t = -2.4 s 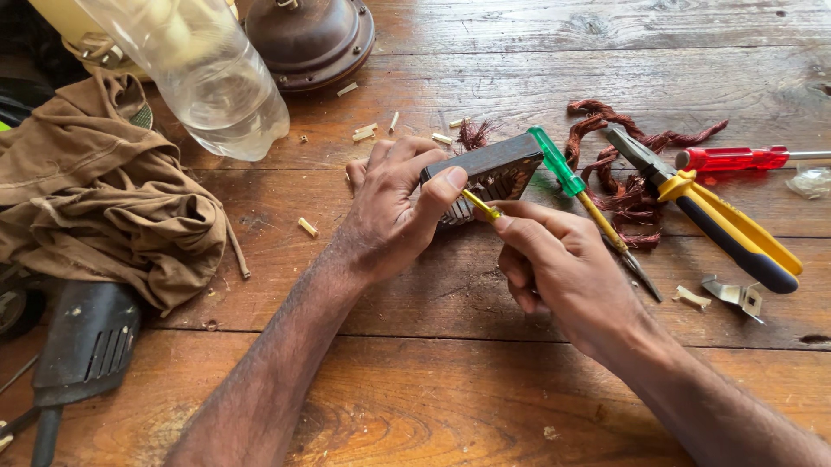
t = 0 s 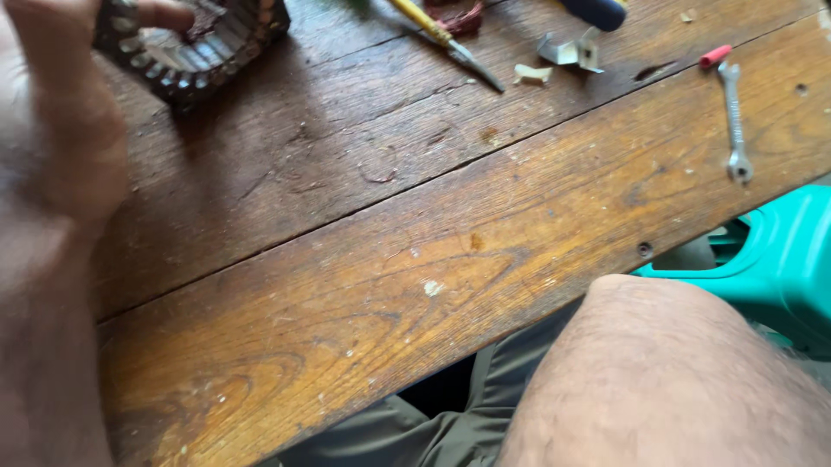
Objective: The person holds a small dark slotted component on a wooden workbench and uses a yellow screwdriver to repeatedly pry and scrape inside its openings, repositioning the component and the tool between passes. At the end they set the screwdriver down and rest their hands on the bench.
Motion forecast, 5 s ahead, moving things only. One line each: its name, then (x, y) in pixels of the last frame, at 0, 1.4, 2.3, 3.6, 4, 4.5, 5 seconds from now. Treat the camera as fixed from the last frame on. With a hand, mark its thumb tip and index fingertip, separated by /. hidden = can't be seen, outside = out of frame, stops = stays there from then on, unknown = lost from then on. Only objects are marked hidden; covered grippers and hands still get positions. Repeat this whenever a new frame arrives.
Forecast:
dark slotted motor stator: (195, 36) outside outside outside outside outside outside
yellow screwdriver: hidden (202, 19) outside outside outside outside (136, 11)
left hand: (64, 27)/(155, 26) (138, 47)/outside (131, 62)/outside (98, 70)/outside (101, 71)/outside (100, 68)/outside (103, 72)/outside
right hand: outside (178, 24)/outside outside (127, 26)/outside (130, 31)/outside (121, 32)/outside (131, 43)/outside

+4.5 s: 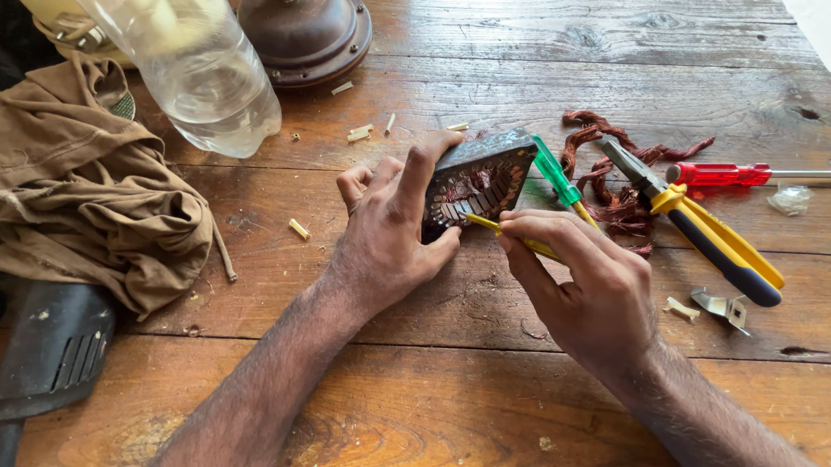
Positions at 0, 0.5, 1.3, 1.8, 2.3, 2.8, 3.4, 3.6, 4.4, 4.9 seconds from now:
dark slotted motor stator: (478, 183) (479, 186) (483, 187) (489, 186) (483, 188) (481, 188) (482, 189) (479, 188) (489, 184) (495, 182)
yellow screwdriver: (523, 239) (521, 243) (490, 235) (533, 220) (536, 222) (535, 214) (532, 210) (553, 216) (548, 223) (550, 232)
left hand: (457, 235)/(456, 136) (457, 237)/(460, 140) (460, 236)/(464, 146) (460, 239)/(466, 151) (459, 242)/(455, 141) (455, 241)/(459, 140) (453, 243)/(461, 145) (463, 244)/(451, 147) (475, 200)/(459, 155) (478, 187)/(460, 148)
right hand: (506, 245)/(510, 222) (506, 249)/(511, 229) (500, 258)/(502, 241) (526, 225)/(532, 211) (531, 214)/(534, 202) (543, 203)/(540, 189) (546, 208)/(539, 187) (561, 205)/(558, 189) (554, 212)/(553, 195) (526, 238)/(527, 211)

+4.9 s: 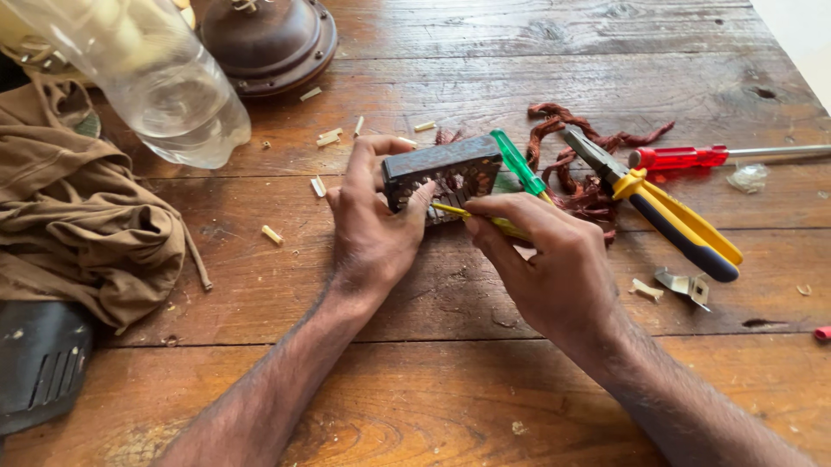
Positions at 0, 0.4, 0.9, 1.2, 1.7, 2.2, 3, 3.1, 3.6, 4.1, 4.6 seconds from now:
yellow screwdriver: (493, 222) (497, 226) (483, 222) (483, 226) (503, 227) (490, 245) (480, 251) (481, 251) (448, 248) (462, 251) (490, 253)
left hand: (428, 184)/(407, 147) (435, 180)/(414, 143) (433, 190)/(412, 159) (431, 190)/(411, 168) (430, 223)/(403, 196) (420, 239)/(402, 190) (420, 235)/(395, 182) (419, 233)/(396, 179) (418, 237)/(395, 184) (414, 240)/(389, 188) (418, 242)/(407, 202)
right hand: (471, 229)/(471, 203) (472, 229)/(469, 204) (473, 227)/(481, 216) (465, 231)/(479, 220) (484, 234)/(501, 209) (472, 248)/(491, 232) (459, 258)/(480, 242) (457, 256)/(477, 247) (449, 278)/(462, 264) (447, 262)/(465, 258) (465, 247)/(488, 246)

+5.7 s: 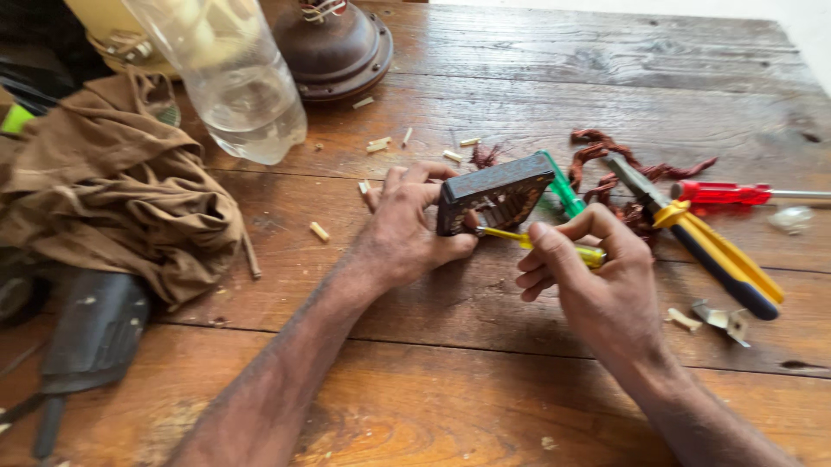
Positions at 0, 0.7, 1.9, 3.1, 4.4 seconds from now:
left hand: (466, 252)/(468, 230) (469, 250)/(464, 200) (475, 252)/(465, 201) (472, 252)/(472, 220) (467, 254)/(467, 219)
right hand: (541, 232)/(545, 247) (540, 227)/(538, 228) (539, 251)/(549, 249) (548, 239)/(545, 243) (549, 242)/(516, 234)

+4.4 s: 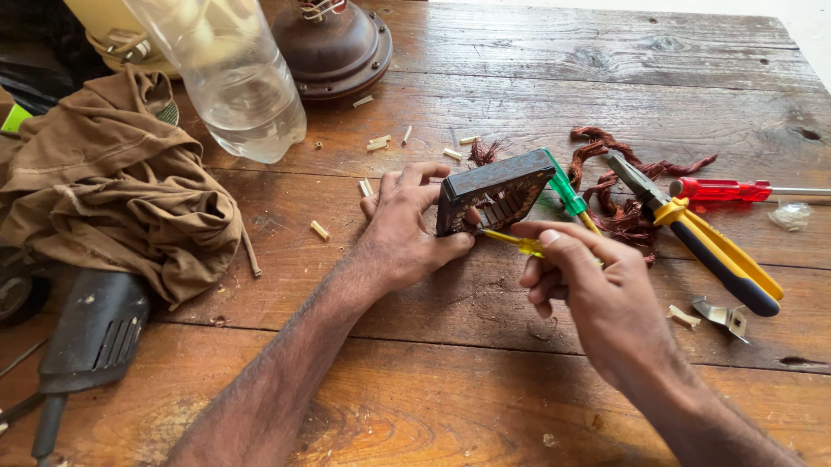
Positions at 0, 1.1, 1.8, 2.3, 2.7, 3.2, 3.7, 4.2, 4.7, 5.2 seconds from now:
yellow screwdriver: (535, 248) (534, 256) (543, 255) (539, 248) (541, 238) (570, 230) (586, 229) (579, 233) (564, 237) (548, 244)
left hand: (467, 251)/(468, 216) (466, 252)/(469, 217) (467, 250)/(464, 200) (466, 250)/(468, 220) (467, 248)/(467, 217) (480, 237)/(472, 225) (498, 218)/(476, 192) (497, 234)/(476, 207) (483, 208)/(472, 202) (501, 212)/(471, 194)
right hand: (550, 238)/(517, 231) (530, 259)/(513, 233) (537, 251)/(521, 234) (541, 243)/(517, 233) (561, 221)/(526, 221) (577, 219)/(551, 209) (593, 220)/(563, 209) (585, 224)/(557, 213) (564, 226)/(543, 217) (546, 232)/(524, 225)

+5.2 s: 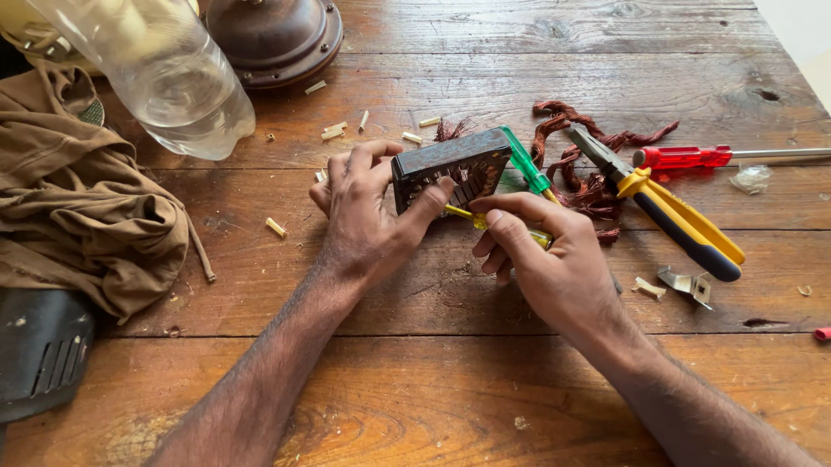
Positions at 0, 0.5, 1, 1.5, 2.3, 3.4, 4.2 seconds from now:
yellow screwdriver: (499, 227) (492, 213) (517, 214) (625, 217) (601, 217) hidden (568, 386)
left hand: (449, 196)/(421, 180) (435, 218)/(422, 178) (438, 188)/(420, 173) (445, 177)/(441, 170) (457, 178)/(446, 155) outside (512, 459)/(539, 462)
right hand: (494, 215)/(475, 209) (509, 200)/(480, 196) (519, 203)/(501, 197) (686, 140)/(671, 184) (611, 165)/(632, 205) (481, 271)/(489, 309) (484, 260)/(483, 296)

